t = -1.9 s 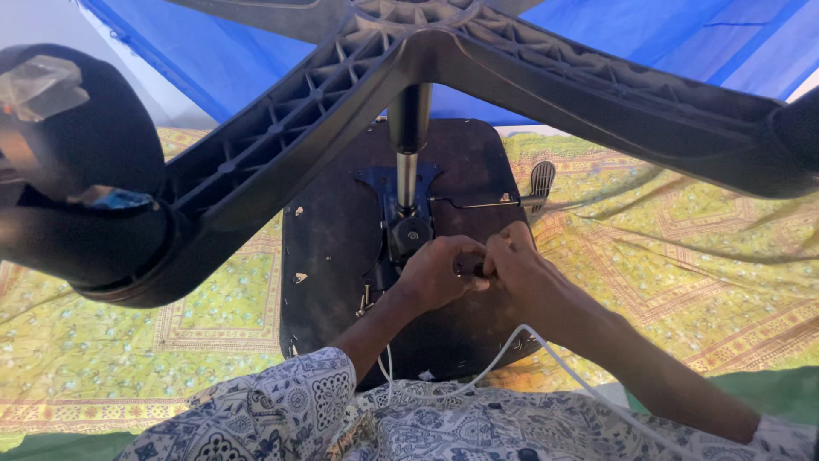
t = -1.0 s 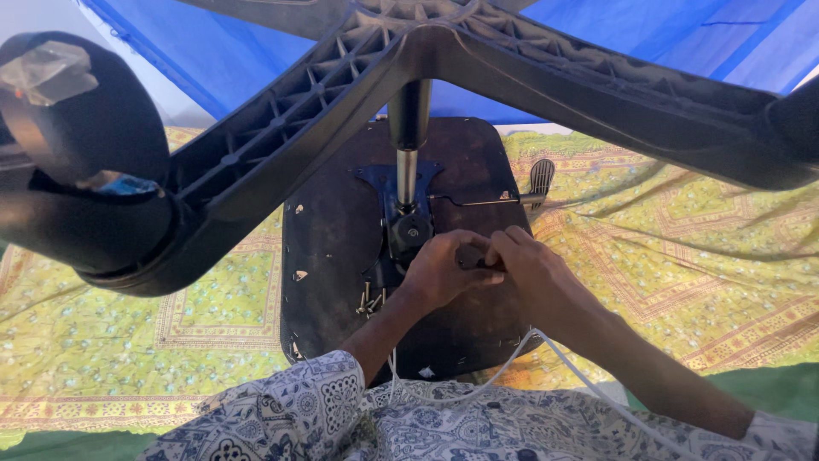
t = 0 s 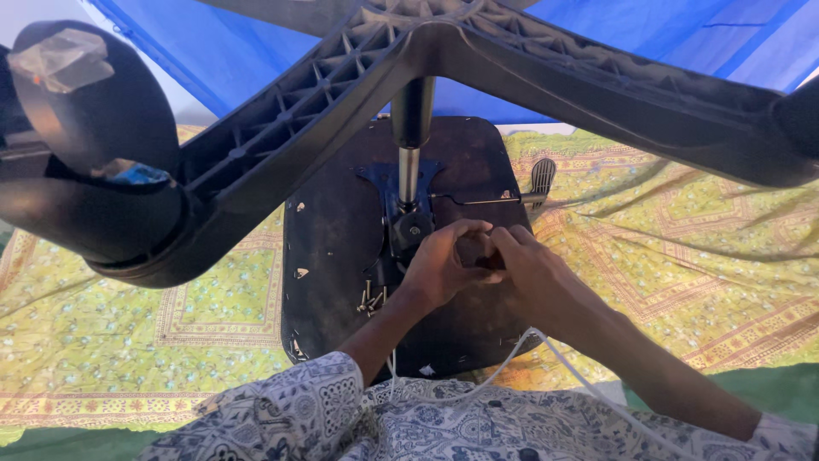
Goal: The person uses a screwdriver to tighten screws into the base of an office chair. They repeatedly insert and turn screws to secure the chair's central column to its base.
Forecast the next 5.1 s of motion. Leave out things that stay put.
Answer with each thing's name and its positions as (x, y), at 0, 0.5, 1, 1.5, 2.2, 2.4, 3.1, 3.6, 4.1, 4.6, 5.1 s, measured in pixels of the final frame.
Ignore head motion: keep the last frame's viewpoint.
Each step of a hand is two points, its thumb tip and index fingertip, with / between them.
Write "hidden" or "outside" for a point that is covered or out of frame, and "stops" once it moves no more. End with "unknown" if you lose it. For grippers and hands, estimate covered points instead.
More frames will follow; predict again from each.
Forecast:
left hand: (496, 279)/(485, 226) (492, 263)/(490, 236) (490, 283)/(484, 215) (488, 271)/(489, 237) (486, 286)/(492, 226) (490, 278)/(496, 230) (484, 291)/(475, 215) (482, 276)/(481, 220) (488, 286)/(479, 208) (481, 270)/(484, 213) (500, 284)/(483, 205)
right hand: (507, 286)/(494, 252) (486, 259)/(509, 244) (522, 295)/(510, 256) (483, 263)/(505, 243) (507, 296)/(494, 263) (484, 292)/(492, 251) (495, 274)/(506, 260) (478, 268)/(503, 248) (499, 283)/(502, 252) (482, 276)/(489, 246) (510, 267)/(516, 254)

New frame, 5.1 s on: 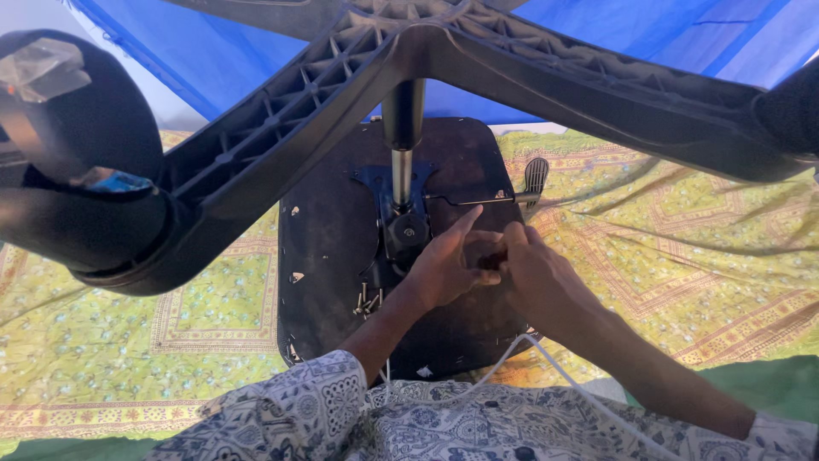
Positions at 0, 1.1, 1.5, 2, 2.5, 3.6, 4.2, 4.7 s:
screwdriver with red and black handle: (488, 261) (482, 261) (479, 262) (477, 264) (485, 264) (476, 262) (471, 263) (478, 254)
left hand: (496, 283)/(478, 205) (490, 279)/(494, 242) (481, 274)/(488, 251) (488, 289)/(485, 256) (492, 279)/(492, 257) (483, 272)/(494, 258) (489, 279)/(482, 269) (486, 274)/(488, 251)
right hand: (505, 267)/(511, 254) (501, 293)/(500, 257) (480, 267)/(500, 244) (502, 282)/(480, 246) (473, 278)/(497, 259) (480, 264)/(498, 243) (507, 295)/(485, 263) (491, 248)/(509, 249)

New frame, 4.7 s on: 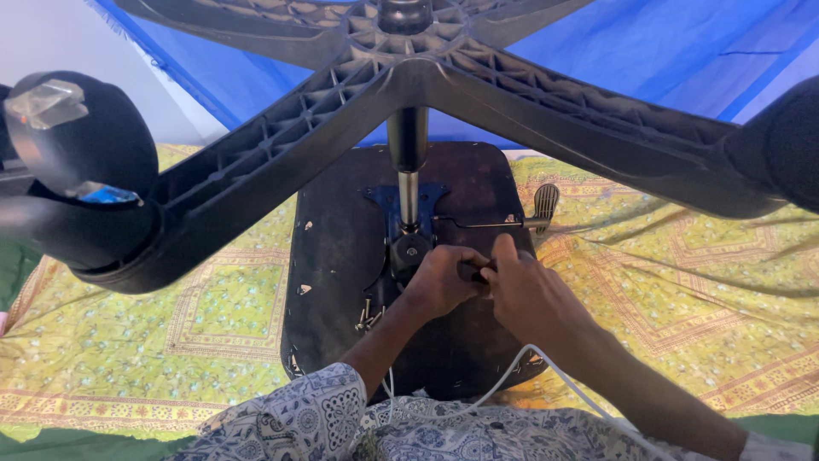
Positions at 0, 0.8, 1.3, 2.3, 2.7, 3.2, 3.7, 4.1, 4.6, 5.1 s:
screwdriver with red and black handle: (476, 273) (478, 266) (465, 286) (474, 273) (471, 275) (475, 275) (474, 276) (479, 275) (479, 267) (488, 275)
left hand: (484, 292)/(487, 269) (480, 280)/(483, 265) (471, 301)/(480, 296) (486, 290)/(489, 272) (489, 300)/(497, 278) (479, 284)/(482, 266) (483, 298)/(487, 270) (477, 286)/(484, 271) (487, 285)/(487, 260) (490, 285)/(496, 270)
right hand: (487, 268)/(505, 270) (476, 271)/(502, 266) (501, 314)/(470, 289) (475, 280)/(487, 263) (480, 285)/(485, 272) (471, 288)/(486, 267) (501, 300)/(491, 278) (483, 283)/(495, 264) (495, 269)/(503, 261) (491, 281)/(507, 263)

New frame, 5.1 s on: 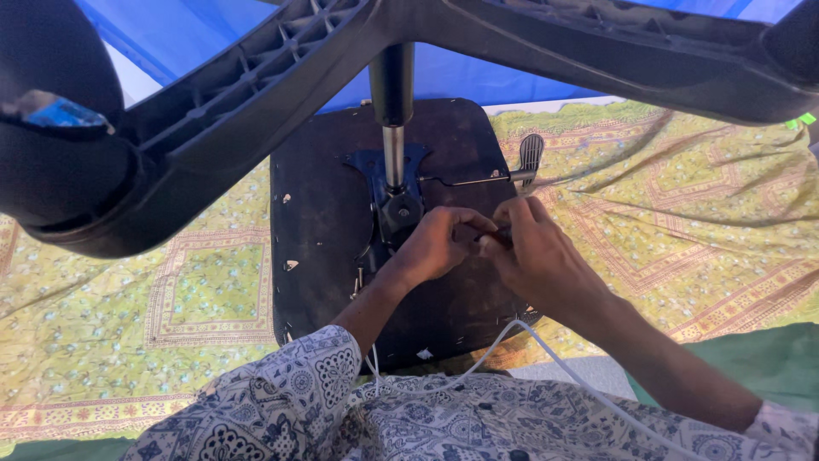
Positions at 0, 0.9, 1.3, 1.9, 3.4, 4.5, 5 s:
screwdriver with red and black handle: (481, 237) (475, 242) (478, 244) (483, 251) (489, 247) (484, 253) (492, 250)
left hand: (483, 250)/(489, 234) (482, 259)/(497, 236) (489, 269)/(493, 239) (477, 267)/(492, 247) (501, 268)/(497, 238) (474, 230)/(498, 254) (501, 278)/(503, 247)
right hand: (485, 241)/(501, 220) (476, 260)/(487, 230) (484, 252)/(507, 236) (492, 272)/(499, 236) (504, 249)/(519, 236) (511, 288)/(498, 255) (503, 250)/(510, 229)

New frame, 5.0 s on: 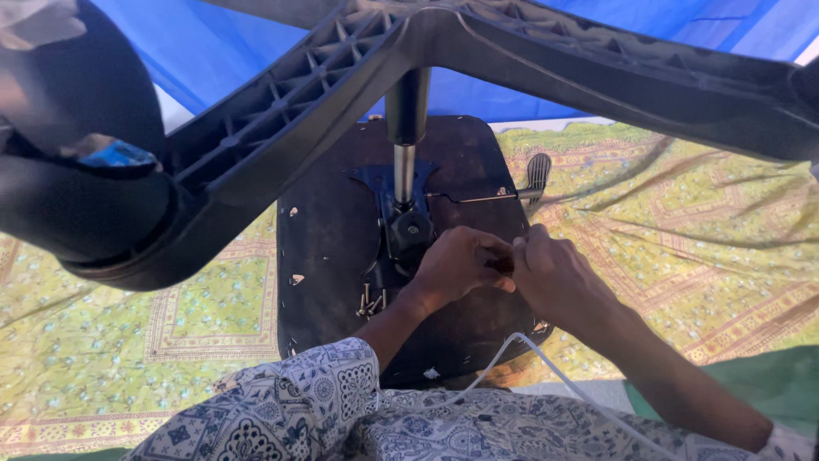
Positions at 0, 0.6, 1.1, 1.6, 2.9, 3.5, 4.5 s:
screwdriver with red and black handle: (498, 261) (496, 252) (493, 253) (494, 246) (516, 251) (510, 264) (512, 263)
left hand: (506, 289)/(508, 258) (500, 270)/(491, 198) (503, 276)/(503, 216) (496, 263)/(505, 240) (493, 236)/(516, 264) (493, 249)/(515, 260) (496, 253)/(511, 261)
right hand: (508, 261)/(515, 241) (511, 276)/(498, 235) (502, 247)/(512, 243) (489, 254)/(505, 229) (530, 265)/(518, 215) (513, 256)/(535, 227) (518, 255)/(534, 239)

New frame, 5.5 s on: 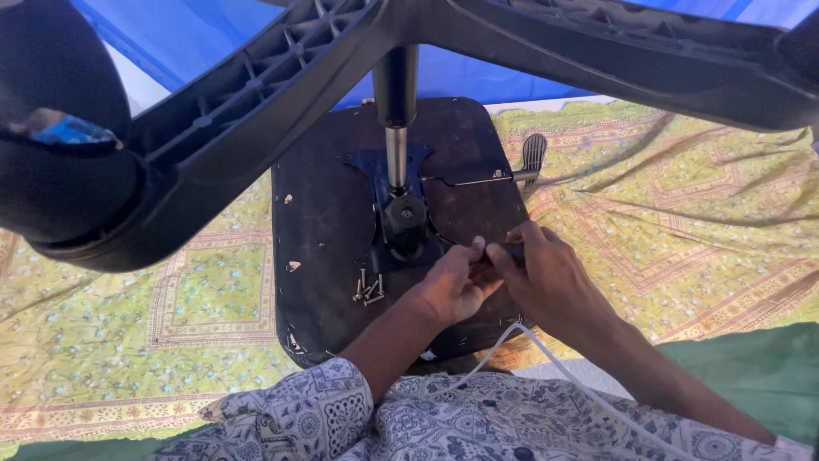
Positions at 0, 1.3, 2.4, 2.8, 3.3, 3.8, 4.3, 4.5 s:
screwdriver with red and black handle: (498, 254) (504, 273) (504, 267) (501, 247) (494, 234) stops
left hand: (477, 242)/(487, 249) (468, 245)/(449, 246) (453, 259)/(448, 254) (453, 258)/(446, 254) (451, 257)/(451, 249) (453, 256)/(446, 254) stops
right hand: (498, 251)/(515, 243) (515, 289)/(522, 284) (506, 286)/(511, 258) (507, 236)/(529, 207) (498, 233)/(499, 203) (496, 231)/(504, 205) (508, 232)/(517, 204) (507, 227)/(516, 204)

